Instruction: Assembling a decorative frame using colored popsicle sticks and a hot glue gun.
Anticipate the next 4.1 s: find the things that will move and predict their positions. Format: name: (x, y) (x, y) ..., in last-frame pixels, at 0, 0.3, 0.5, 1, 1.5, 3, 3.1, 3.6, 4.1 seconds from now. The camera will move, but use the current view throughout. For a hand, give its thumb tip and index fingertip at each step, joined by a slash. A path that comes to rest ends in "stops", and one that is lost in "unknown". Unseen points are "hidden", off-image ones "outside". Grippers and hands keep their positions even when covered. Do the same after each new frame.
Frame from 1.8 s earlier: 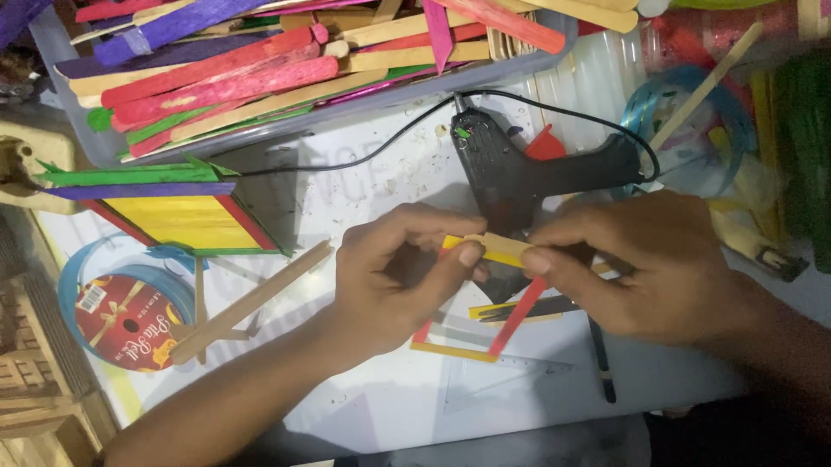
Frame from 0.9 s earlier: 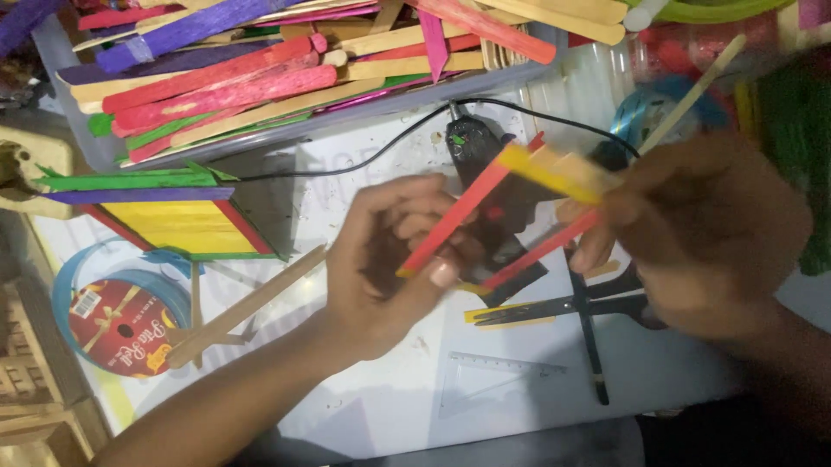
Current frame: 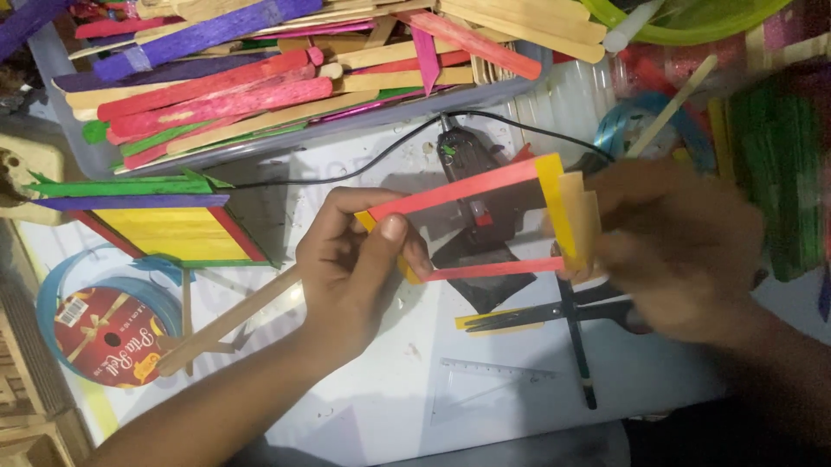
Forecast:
red and yellow popsicle stick frame: (474, 223) (465, 231) (443, 243) (407, 332) (400, 288) (407, 251) (407, 248) (406, 242) (404, 238)
left hand: (395, 220)/(404, 210) (421, 324)/(419, 203) (498, 326)/(485, 222) (504, 351)/(487, 224) (475, 297)/(494, 269) (477, 284)/(465, 289) (474, 289)/(463, 287) (481, 304)/(479, 287) (468, 293)/(465, 294)
right hand: (587, 249)/(580, 206) (576, 212)/(570, 229) (557, 255)/(549, 247) (511, 276)/(513, 301) (511, 274)/(518, 267) (504, 301)/(522, 262) (502, 303)/(520, 263) (509, 285)/(517, 263) (507, 295)/(522, 269)

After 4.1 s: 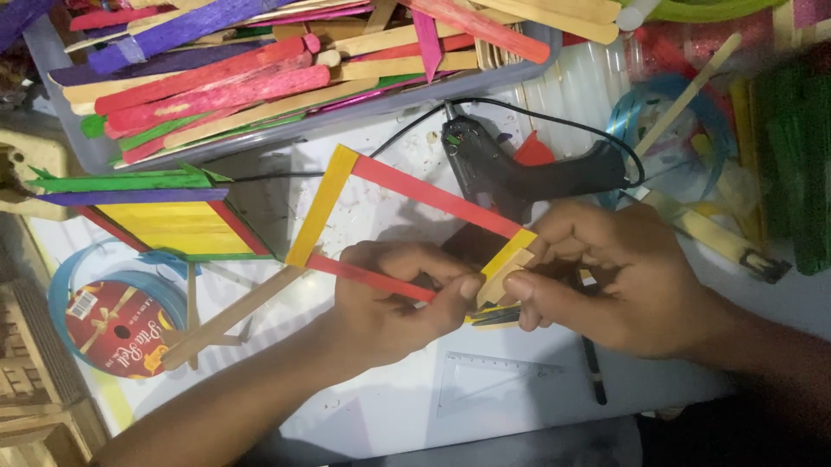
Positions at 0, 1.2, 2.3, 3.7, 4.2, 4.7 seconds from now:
red and yellow popsicle stick frame: (408, 231) (501, 163) (521, 232) (529, 182) (424, 276) (424, 276)
left hand: (474, 288)/(471, 289) (462, 268)/(472, 259) (399, 238)/(412, 215) (371, 265)/(338, 254) outside/(445, 423) (490, 460)/(479, 423)
right hand: (514, 290)/(530, 263) (545, 236)/(514, 251) (579, 227)/(581, 237) (640, 152)/(638, 154) (557, 230)/(572, 229) outside

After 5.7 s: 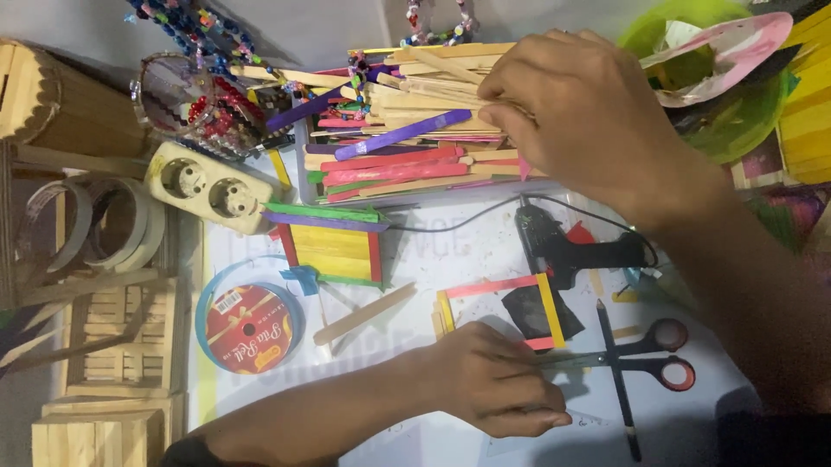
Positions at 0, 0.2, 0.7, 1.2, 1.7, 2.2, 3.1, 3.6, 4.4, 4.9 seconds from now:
scissors with black and red handles: (608, 357) (608, 357) (608, 357) (608, 357) (608, 357) (608, 357) (608, 357) (608, 357) (728, 355) (686, 321)
wide plain wooden stick: (448, 67) (456, 54) (530, 325) (575, 363) (494, 192) (452, 129) stops
narrow plain wooden stick: (691, 210) (691, 210) (691, 210) (691, 210) (691, 210) (671, 267) (546, 273) (542, 301) (550, 294) (563, 335)
left hand: (564, 418)/(550, 401) (560, 404)/(549, 395) (524, 314)/(533, 314) (558, 364)/(561, 365) (510, 270)/(472, 190) (579, 332)/(583, 267) (503, 256)/(500, 258) (525, 280)/(534, 279) (553, 297)/(570, 282) (570, 333)/(581, 330)
right hand: (486, 105)/(489, 100) (507, 90)/(503, 98) (555, 346)/(543, 333) (711, 277)/(698, 258) (693, 240)/(672, 214) (686, 312)/(693, 276) (668, 398)/(659, 357) (690, 374)/(642, 351) (794, 430)/(770, 359) (654, 374)/(633, 353)

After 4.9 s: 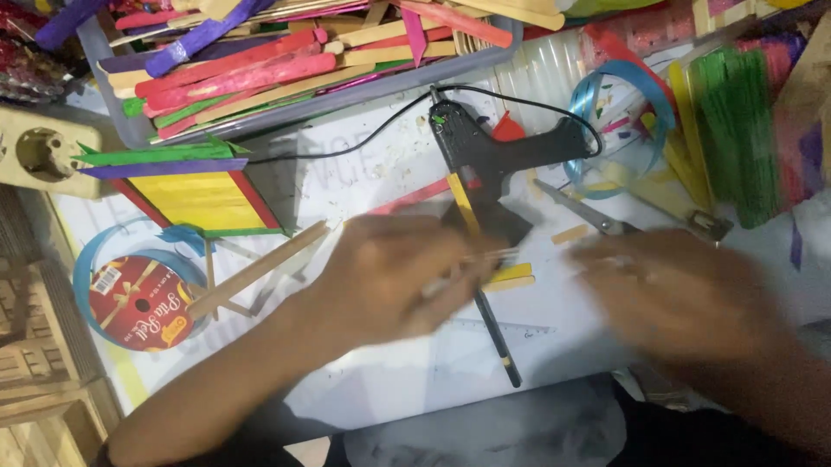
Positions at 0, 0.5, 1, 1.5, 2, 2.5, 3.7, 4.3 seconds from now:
scissors with black and red handles: (610, 227) (610, 227) (610, 227) (610, 227) (614, 233) (669, 291) (504, 220) (443, 244)
narrow plain wooden stick: (467, 269) (576, 261) (508, 274) (470, 232) (473, 216) (478, 245) (428, 217) (402, 208)
left hand: (486, 260)/(499, 255) (516, 331)/(482, 327) (505, 284)/(526, 261) (474, 250)/(489, 245) (472, 242)/(498, 199) (468, 251)/(494, 218) (436, 221)/(459, 210) (407, 212)/(423, 205)
right hand: (598, 282)/(575, 263) (619, 282)/(609, 272) (525, 293)/(530, 282) (519, 318)/(518, 299) (661, 282)/(628, 242) (699, 337)/(684, 264) (516, 316)/(522, 188) (485, 312)/(475, 167)

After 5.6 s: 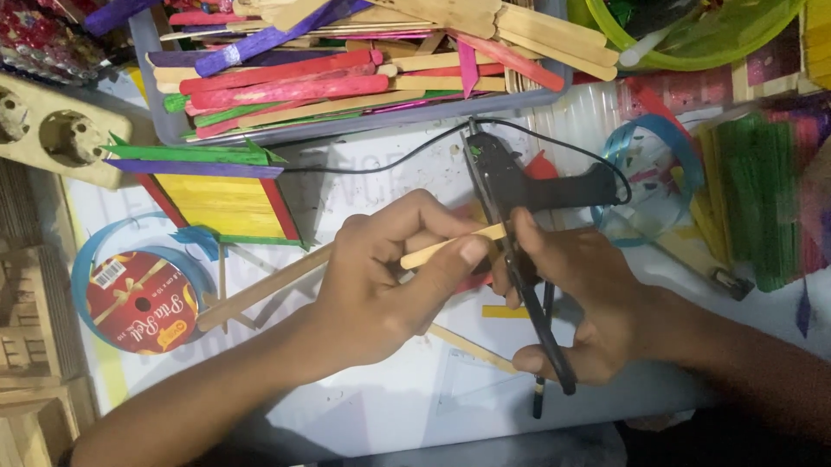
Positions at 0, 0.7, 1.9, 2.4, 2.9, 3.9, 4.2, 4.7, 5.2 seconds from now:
scissors with black and red handles: (519, 272) (517, 267) (520, 271) (742, 91) (665, 222) (692, 228) stops
narrow plain wooden stick: (452, 246) (450, 248) (451, 247) (453, 229) (455, 222) (506, 286) (545, 277) hidden hidden
left hand: (475, 248)/(478, 254) (474, 247)/(482, 254) (470, 244)/(471, 255) (465, 227)/(499, 201) (454, 222)/(496, 201) (522, 314)/(496, 265) (527, 310)/(489, 321) (485, 277)/(471, 298) (473, 272)/(464, 308)
right hand: (518, 362)/(519, 216) (505, 352)/(519, 218) (492, 326)/(511, 224) (660, 143)/outside (643, 310)/(664, 235) (535, 303)/(521, 290) (537, 280)/(538, 274) (537, 263)/(556, 278) (534, 271)/(551, 293)

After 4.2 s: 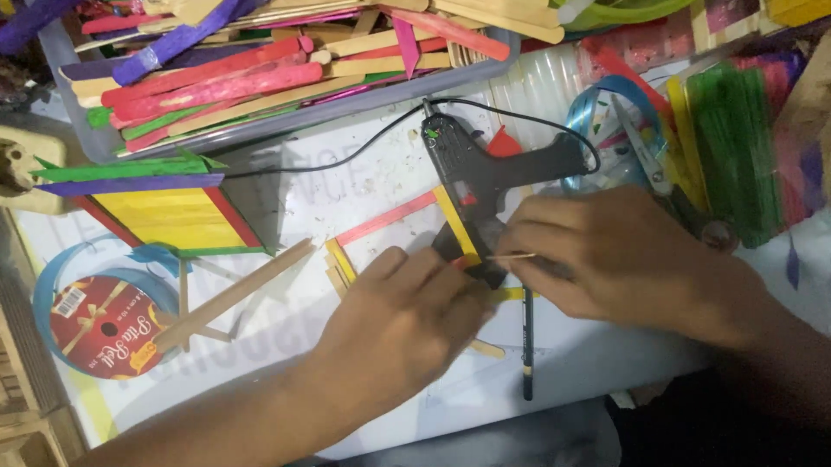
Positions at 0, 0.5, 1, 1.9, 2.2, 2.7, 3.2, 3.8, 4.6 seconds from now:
narrow plain wooden stick: (514, 257) hidden hidden hidden hidden hidden hidden (568, 209) hidden
left hand: (496, 294)/(458, 309) (452, 264)/(441, 287) (440, 260)/(434, 298) (428, 270)/(439, 282) (435, 271)/(445, 279) (445, 268)/(440, 284) (445, 268)/(440, 285) (458, 256)/(427, 298) (461, 265)/(439, 282)
right hand: (506, 261)/(508, 255) (506, 243)/(527, 256) (501, 252)/(521, 273) (522, 248)/(540, 276) (509, 248)/(521, 274) (519, 247)/(531, 269) (524, 257)/(525, 268) (536, 223)/(528, 231) (506, 250)/(512, 261)

